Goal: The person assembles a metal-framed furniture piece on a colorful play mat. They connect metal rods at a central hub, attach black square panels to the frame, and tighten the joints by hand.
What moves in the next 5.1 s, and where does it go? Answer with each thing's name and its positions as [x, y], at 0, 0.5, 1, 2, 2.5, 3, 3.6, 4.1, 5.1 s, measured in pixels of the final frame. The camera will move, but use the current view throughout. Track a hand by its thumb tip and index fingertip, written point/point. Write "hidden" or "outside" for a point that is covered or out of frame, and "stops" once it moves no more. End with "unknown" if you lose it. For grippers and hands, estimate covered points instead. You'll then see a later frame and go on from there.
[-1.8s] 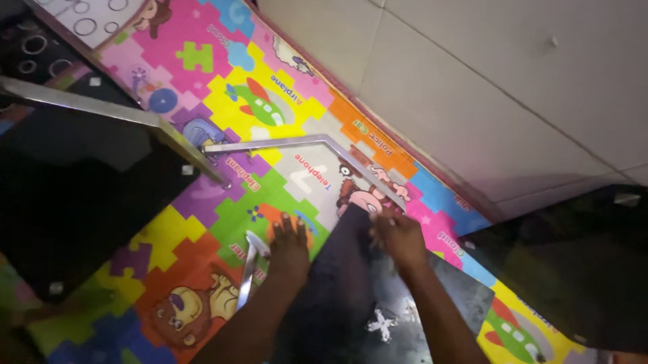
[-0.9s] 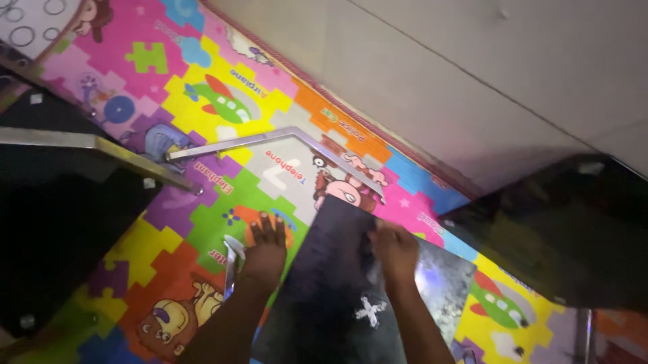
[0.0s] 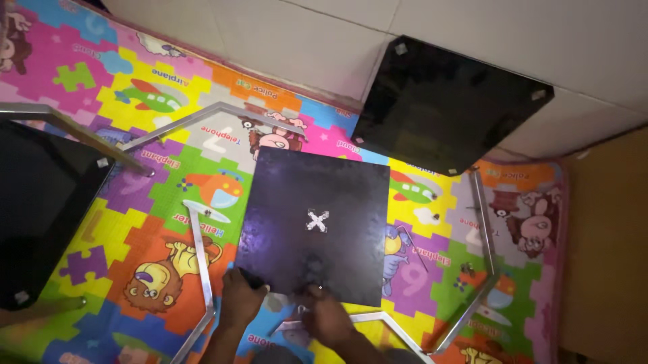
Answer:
square black glass panel with metal centre plate: [317, 224] [321, 227] [320, 229] [347, 176] [340, 172] [343, 168] [333, 159] [391, 122] [401, 102]
folding hex key set: [306, 306] [310, 293] stops
left hand: [268, 285]/[241, 270] [261, 273]/[238, 275] [245, 274]/[228, 271] [283, 156]/[246, 138] [286, 151]/[257, 135] [282, 154]/[249, 137] [223, 132]/[244, 121] [320, 65]/[328, 58] [351, 35]/[350, 25]
right hand: [310, 315]/[301, 299] [377, 285]/[382, 291] [393, 281]/[392, 284] [429, 173]/[428, 184] [431, 164]/[429, 174] [429, 160]/[426, 171] [444, 173]/[438, 171] [494, 127]/[489, 130] [499, 91]/[505, 103]

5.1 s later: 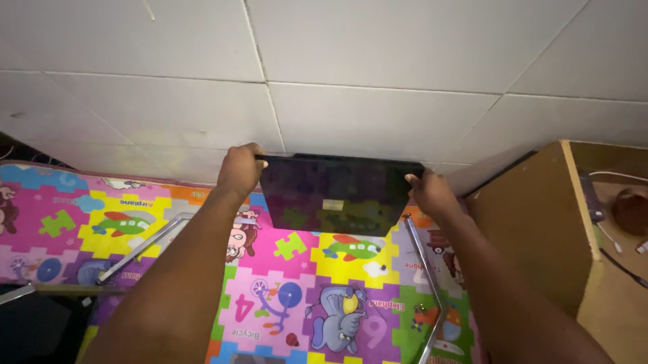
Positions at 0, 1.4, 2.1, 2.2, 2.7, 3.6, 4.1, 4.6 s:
square black glass panel with metal centre plate: [334, 196] [332, 194] [320, 202] stops
bent chrome table leg: hidden hidden outside outside outside [131, 228] [127, 222] [104, 210]
left hand: [265, 165]/[263, 157] [274, 155]/[254, 145] outside outside outside [120, 221]/[130, 227] [130, 212]/[121, 221] [142, 213]/[130, 216]
right hand: [408, 176]/[420, 182] [404, 166]/[421, 166] [302, 319]/[297, 311] [285, 339]/[280, 329] [290, 324]/[295, 317] [276, 310]/[297, 294] [276, 312]/[294, 297] [273, 311]/[292, 297]

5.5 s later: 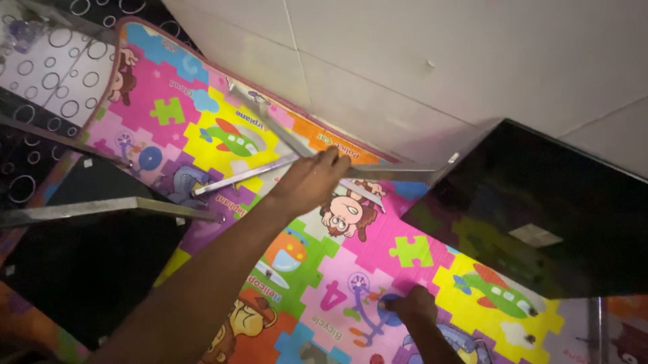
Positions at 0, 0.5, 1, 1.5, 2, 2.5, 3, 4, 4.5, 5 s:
bent chrome table leg: [324, 164] [306, 165] [303, 162] [309, 156] [307, 149] [299, 148] [306, 145] stops
left hand: [335, 185]/[339, 165] [326, 180]/[333, 172] [325, 180]/[336, 175] [327, 176]/[335, 173] [325, 170]/[334, 166] [316, 169]/[329, 163] [377, 360]/[383, 345] outside outside outside
right hand: [382, 303]/[407, 295] [383, 303]/[411, 297] [383, 303]/[411, 299] [385, 304]/[410, 297] [390, 307]/[410, 298] [385, 307]/[409, 301] [397, 318]/[408, 307] outside outside outside

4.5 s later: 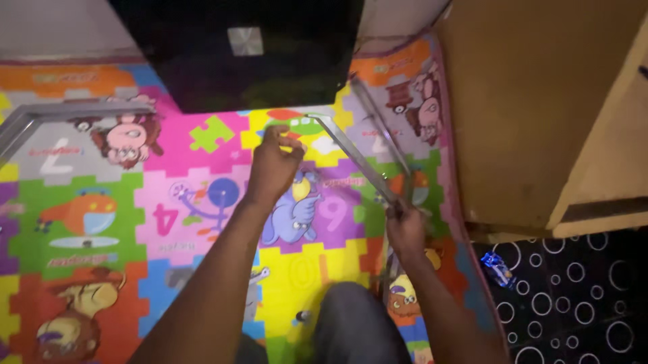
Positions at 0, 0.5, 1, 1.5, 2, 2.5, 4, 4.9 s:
bent chrome table leg: [395, 205] [410, 181] [430, 143] [427, 158] [466, 158] [468, 165] [400, 170] [392, 172]
left hand: [299, 153]/[290, 136] [362, 263]/[361, 249] [362, 266]/[357, 254] [305, 219]/[302, 208] [320, 199]/[319, 195] [471, 196]/[464, 213] [399, 246]/[386, 224] [357, 262]/[355, 255]
right hand: [390, 208]/[391, 199] [403, 183]/[409, 174] [423, 141]/[429, 134] [416, 157]/[425, 146] [455, 162]/[467, 153] [465, 164]/[465, 161] [399, 171]/[401, 160] [396, 173]/[398, 164]

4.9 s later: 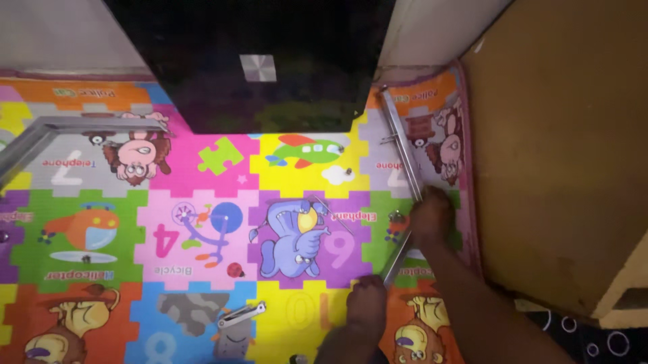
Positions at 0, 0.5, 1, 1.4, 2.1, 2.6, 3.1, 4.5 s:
bent chrome table leg: [418, 204] [404, 212] stops
folding hex key set: [241, 314] [241, 314] [256, 291] [331, 229] hidden hidden hidden hidden
thin L-shaped Allen key: [338, 218] [352, 203] [365, 189] [376, 177] hidden hidden hidden hidden
left hand: [371, 294]/[369, 285] [301, 297]/[290, 274] [252, 310]/[253, 296] [332, 247]/[328, 231] [279, 281]/[270, 277] outside unknown
right hand: [422, 205]/[424, 196] [359, 225]/[368, 212] [334, 218]/[339, 213] [371, 195]/[376, 202] [346, 208]/[347, 210] [195, 265]/[190, 264] outside outside/[40, 300]

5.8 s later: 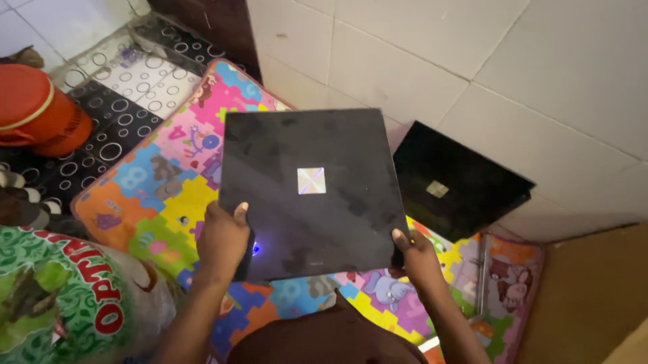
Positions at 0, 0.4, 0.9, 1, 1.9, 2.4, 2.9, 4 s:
assembled black glass side table with chrome legs: [312, 192] [308, 195] [311, 171] [313, 168] [309, 177] [305, 173] [328, 216] [331, 275]
left hand: [245, 208]/[218, 206] [250, 209]/[221, 194] [270, 196]/[254, 176] [274, 195]/[256, 175] [315, 247]/[327, 204] [316, 246]/[331, 209] [331, 235]/[336, 191] [292, 231]/[291, 226]
right hand: [397, 232]/[394, 244] [396, 235]/[393, 242] [405, 216]/[398, 221] [405, 215]/[397, 219] [360, 277]/[363, 285] [320, 259]/[314, 246] [399, 282]/[403, 275] [418, 280]/[420, 283]

